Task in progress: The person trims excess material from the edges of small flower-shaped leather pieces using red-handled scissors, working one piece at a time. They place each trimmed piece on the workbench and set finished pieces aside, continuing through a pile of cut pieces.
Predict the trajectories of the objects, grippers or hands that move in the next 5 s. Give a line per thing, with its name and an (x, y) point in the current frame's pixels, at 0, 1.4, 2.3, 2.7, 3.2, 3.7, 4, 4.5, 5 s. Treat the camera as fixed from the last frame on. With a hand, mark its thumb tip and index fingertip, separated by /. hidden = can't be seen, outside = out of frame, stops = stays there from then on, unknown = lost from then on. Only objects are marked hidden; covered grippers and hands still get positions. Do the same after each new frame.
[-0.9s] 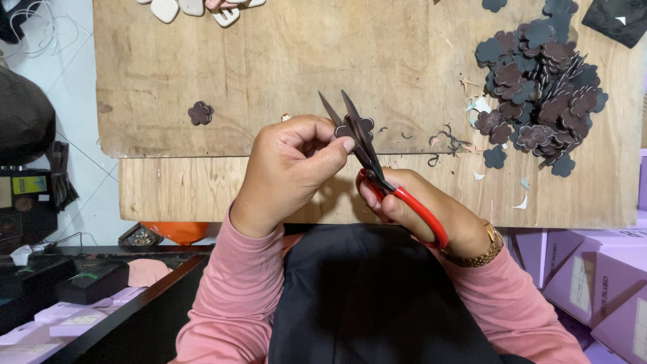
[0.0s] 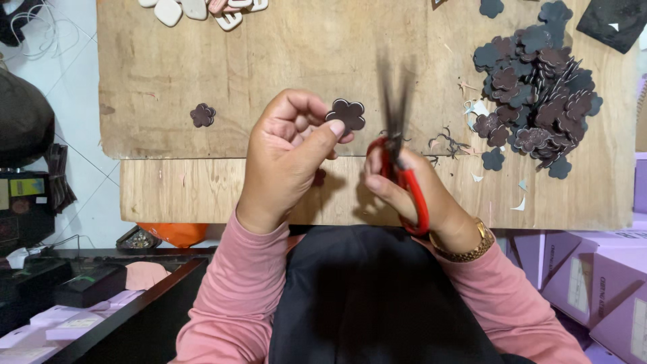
red-handled scissors: (394, 145) (463, 119) (382, 169) (382, 168) (381, 167) (380, 167) (399, 155) (445, 123) (484, 121)
brown leather flower piece: (346, 115) (363, 128) (362, 125) (362, 125) (360, 129) (359, 128) (358, 122) (367, 137) (380, 141)
left hand: (335, 125)/(327, 114) (357, 131)/(363, 122) (358, 137)/(338, 103) (358, 138)/(337, 104) (357, 140)/(336, 109) (354, 140)/(335, 109) (352, 134)/(335, 107) (366, 143)/(369, 125) (375, 141)/(379, 136)
right hand: (369, 179)/(373, 175) (390, 147)/(408, 134) (368, 201)/(364, 184) (371, 197)/(368, 187) (372, 195)/(371, 191) (371, 199)/(370, 185) (382, 185)/(375, 178) (382, 150)/(401, 136) (402, 144)/(423, 130)

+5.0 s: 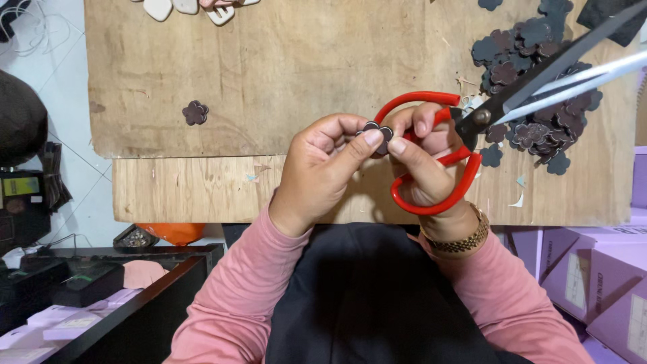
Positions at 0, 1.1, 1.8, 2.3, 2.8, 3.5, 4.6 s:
red-handled scissors: (481, 118) (473, 115) (472, 117) (476, 121) (451, 122) (377, 172) (375, 172)
brown leather flower piece: (375, 139) (369, 139) (377, 139) (379, 137) (373, 124) (362, 124) (360, 131)
left hand: (370, 139)/(375, 134) (368, 150)/(369, 115) (337, 159)/(354, 128) (376, 161)/(374, 152) (367, 139)/(367, 138) (349, 141)/(350, 139) (348, 146)/(346, 150)
right hand: (398, 142)/(419, 128) (406, 138)/(419, 128) (399, 141)/(420, 128) (401, 141)/(422, 130) (396, 148)/(405, 142) (368, 207)/(359, 188) (381, 202)/(370, 206)

